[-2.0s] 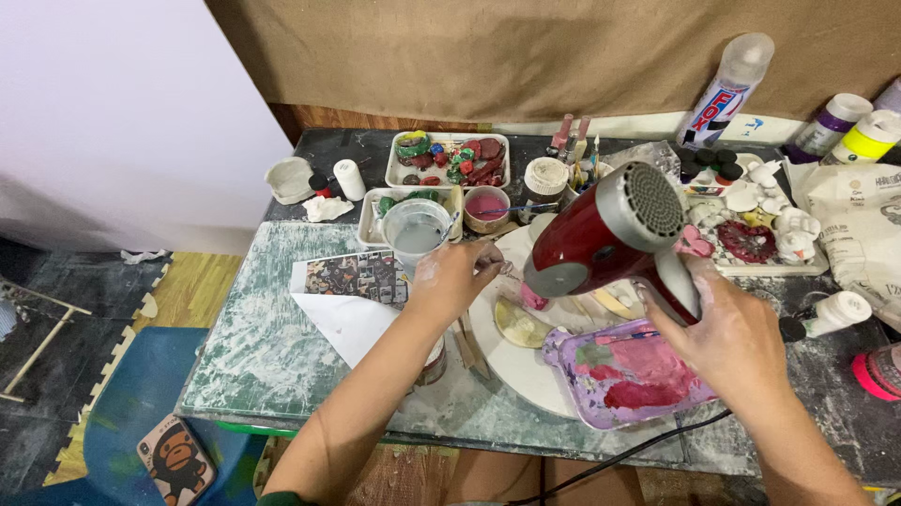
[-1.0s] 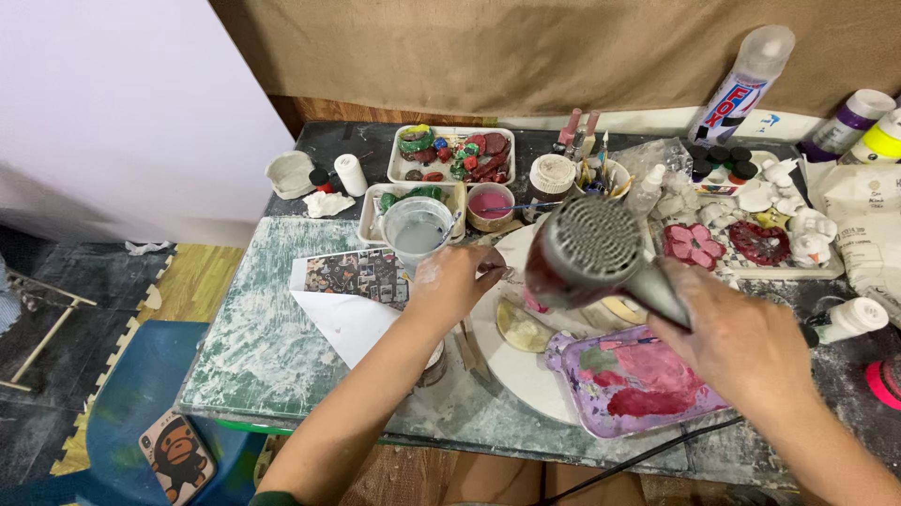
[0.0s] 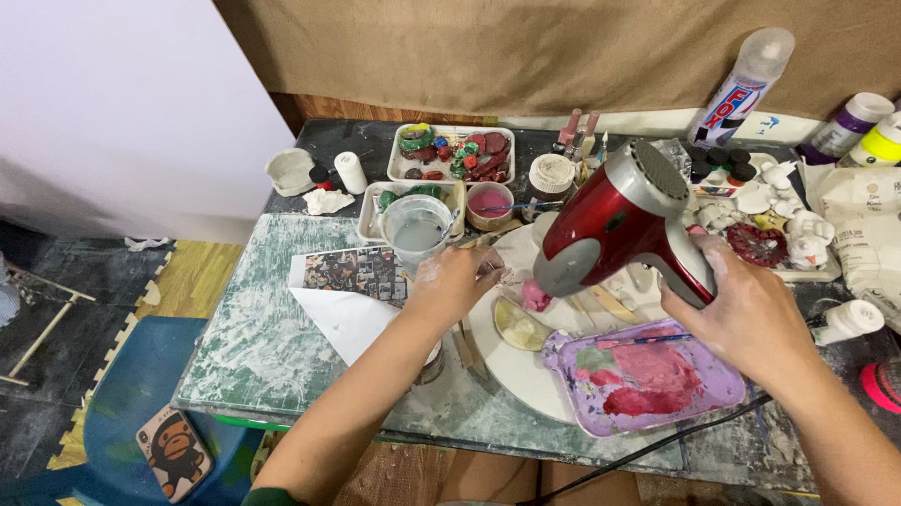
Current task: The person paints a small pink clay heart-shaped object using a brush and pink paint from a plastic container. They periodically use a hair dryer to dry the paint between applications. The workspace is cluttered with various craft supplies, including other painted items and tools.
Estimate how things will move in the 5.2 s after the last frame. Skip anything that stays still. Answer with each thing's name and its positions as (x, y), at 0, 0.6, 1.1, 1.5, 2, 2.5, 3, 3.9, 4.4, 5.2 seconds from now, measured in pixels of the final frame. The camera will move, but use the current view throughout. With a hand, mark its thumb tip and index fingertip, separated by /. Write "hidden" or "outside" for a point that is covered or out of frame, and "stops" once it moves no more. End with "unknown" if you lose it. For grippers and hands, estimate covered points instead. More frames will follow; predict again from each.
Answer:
red and silver hair dryer: (614, 222) (562, 249) (560, 256) (561, 253) (592, 216) (558, 260) (600, 217) (591, 254) (577, 226) (584, 233)
right hand: (662, 294)/(690, 237) (634, 313)/(642, 246) (636, 319)/(638, 251) (635, 315)/(642, 250) (644, 286)/(670, 232) (634, 323)/(640, 256) (650, 286)/(675, 234) (651, 316)/(671, 253) (636, 295)/(656, 233) (645, 300)/(665, 237)

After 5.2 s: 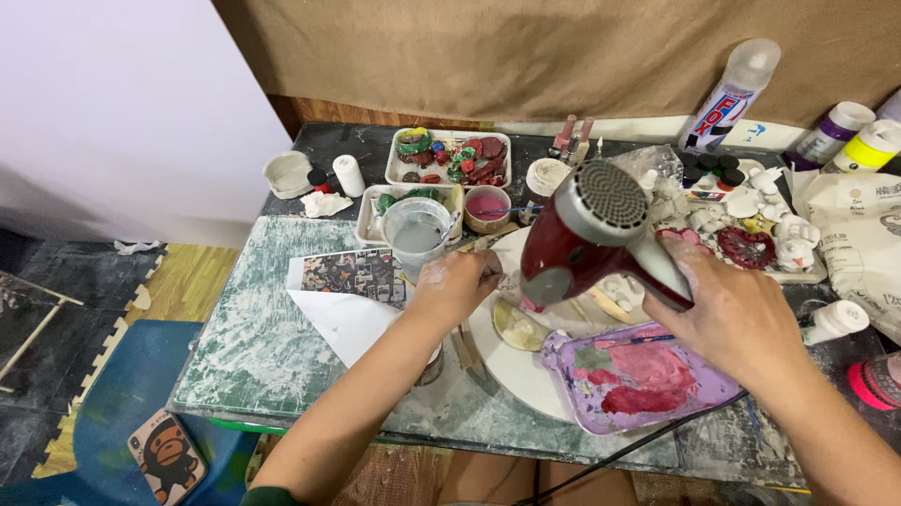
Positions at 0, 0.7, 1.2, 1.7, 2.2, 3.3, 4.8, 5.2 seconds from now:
red and silver hair dryer: (586, 235) (574, 234) (558, 262) (575, 244) (574, 248) (591, 214) (647, 181) (346, 260)
left hand: (498, 281)/(490, 269) (497, 281)/(493, 268) (497, 279)/(491, 272) (496, 280)/(490, 269) (497, 279)/(491, 269) (498, 280)/(493, 269) (494, 273)/(493, 273) (511, 296)/(503, 281)
right hand: (644, 300)/(664, 239) (636, 299)/(654, 239) (633, 325)/(635, 256) (639, 307)/(658, 251) (638, 312)/(654, 253) (638, 280)/(665, 227) (668, 303)/(663, 277) (392, 335)/(385, 308)

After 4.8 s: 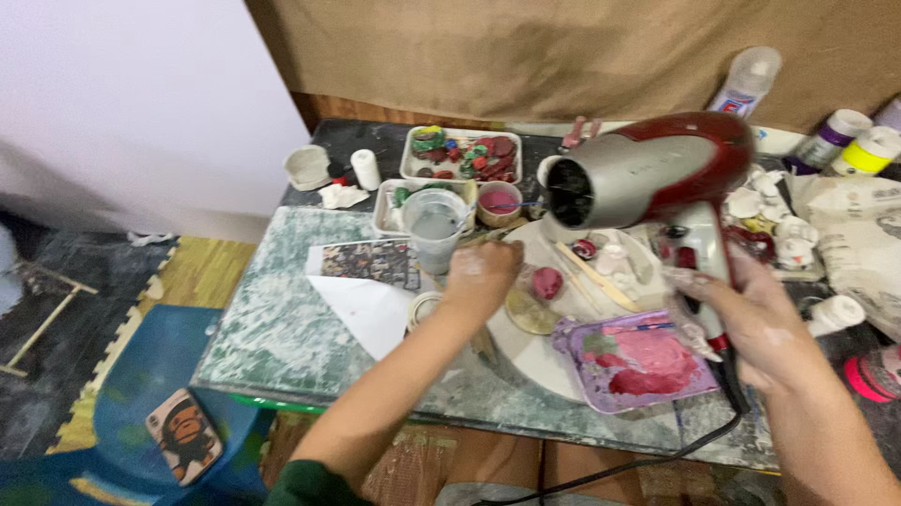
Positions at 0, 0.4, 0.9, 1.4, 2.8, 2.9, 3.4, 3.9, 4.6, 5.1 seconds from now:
red and silver hair dryer: (662, 171) (374, 240) (455, 201) (301, 269) (342, 257) stops
blue-handled paintbrush: (648, 327) (648, 327) (648, 327) (648, 327) (698, 336) (693, 342) (707, 311) (520, 180) (516, 168) (520, 151)
left hand: (512, 257)/(511, 258) (526, 281)/(518, 268) (463, 259)/(454, 242) (343, 304)/(349, 299) (540, 314)/(541, 293) (537, 316)/(538, 296) (529, 309)/(528, 287) (513, 280)/(512, 260) stops
right hand: (680, 281)/(674, 259) (422, 302)/(414, 280) (479, 294)/(479, 276) (353, 388)/(352, 321) (764, 354)/(756, 330) (771, 369)/(761, 342) (744, 319)/(734, 305) (518, 176)/(522, 172) (515, 157)/(521, 159) (519, 144)/(530, 149)

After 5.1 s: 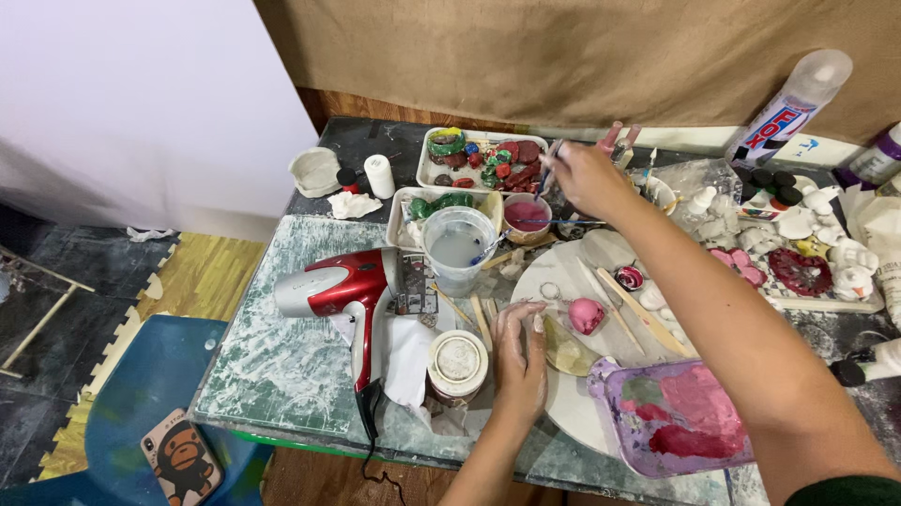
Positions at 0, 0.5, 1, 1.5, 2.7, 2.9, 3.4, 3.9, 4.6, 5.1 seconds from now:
blue-handled paintbrush: (546, 171) (530, 192) (539, 172) (539, 175) (544, 173) (551, 172) (545, 191) (548, 177) (576, 172) (755, 276)
paint-stained rag: (450, 416) (450, 416) (450, 416) (450, 416) (450, 416) (450, 416) (450, 416) (450, 416) (450, 416) (412, 413)
left hand: (538, 325)/(541, 308) (539, 326)/(543, 311) (540, 328)/(545, 311) (540, 328)/(544, 311) (541, 329)/(546, 314) (544, 329)/(547, 314) (543, 328)/(544, 313) (539, 327)/(528, 305) (550, 335)/(537, 309) (423, 431)/(421, 403)
right hand: (545, 164)/(557, 169) (529, 180)/(533, 183) (531, 170)/(537, 178) (538, 171)/(544, 167) (549, 154)/(556, 161) (555, 157)/(560, 162) (537, 173)/(555, 185) (546, 168)/(553, 167) (580, 151)/(591, 162) (808, 302)/(803, 300)

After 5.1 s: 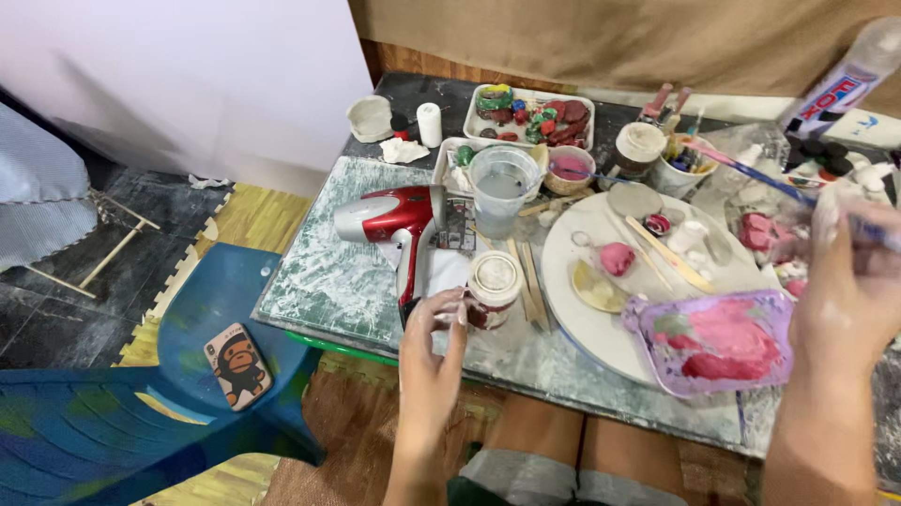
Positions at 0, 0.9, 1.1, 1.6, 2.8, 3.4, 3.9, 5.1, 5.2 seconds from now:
blue-handled paintbrush: (781, 187) (604, 398) (523, 366) (520, 353) (879, 453) (822, 410) (816, 408) (848, 393) (822, 400)
paint-stained rag: (448, 318) (443, 306) (451, 343) (450, 344) (478, 323) stops
left hand: (461, 319)/(460, 296) (445, 350)/(442, 333) (455, 356)/(447, 342) (456, 359)/(448, 343) (586, 294)/(590, 276) (588, 245)/(595, 223) (582, 233)/(589, 222) (594, 222)/(598, 212) (594, 222)/(602, 211)
right hand: (832, 219)/(827, 219) (613, 407)/(614, 403) (542, 387)/(541, 378) (531, 362)/(534, 360) (885, 453)/(895, 453) (822, 415)/(829, 409) (822, 419)/(829, 410) (879, 395)/(875, 395) (843, 403)/(836, 397)

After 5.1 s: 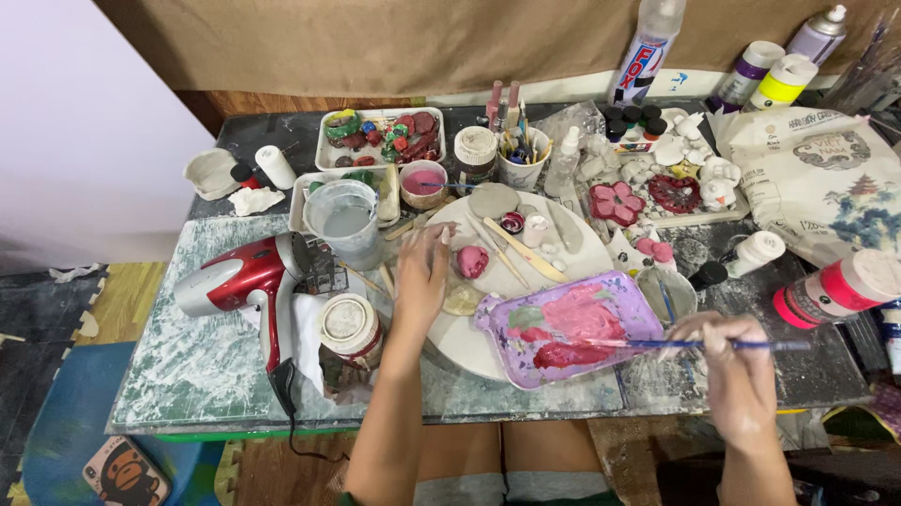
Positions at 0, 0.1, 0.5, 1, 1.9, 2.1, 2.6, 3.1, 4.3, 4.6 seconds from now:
blue-handled paintbrush: (683, 344) (663, 358) (679, 349) (674, 343) (644, 377) (639, 378) (678, 323) (638, 371) (642, 363) (612, 366)
left hand: (443, 239)/(448, 226) (441, 239)/(449, 225) (442, 235)/(449, 224) (441, 246)/(444, 222) (551, 390)/(526, 296) (549, 390)/(525, 297) (547, 392)/(525, 299) (548, 390)/(521, 299) stops
right hand: (705, 340)/(701, 341) (680, 355)/(672, 353) (687, 350)/(686, 342) (680, 342)/(676, 336) (643, 386)/(632, 371) (640, 388)/(624, 367) (692, 312)/(689, 317) (636, 384)/(628, 366) (636, 372)/(626, 352) (620, 377)/(613, 359)

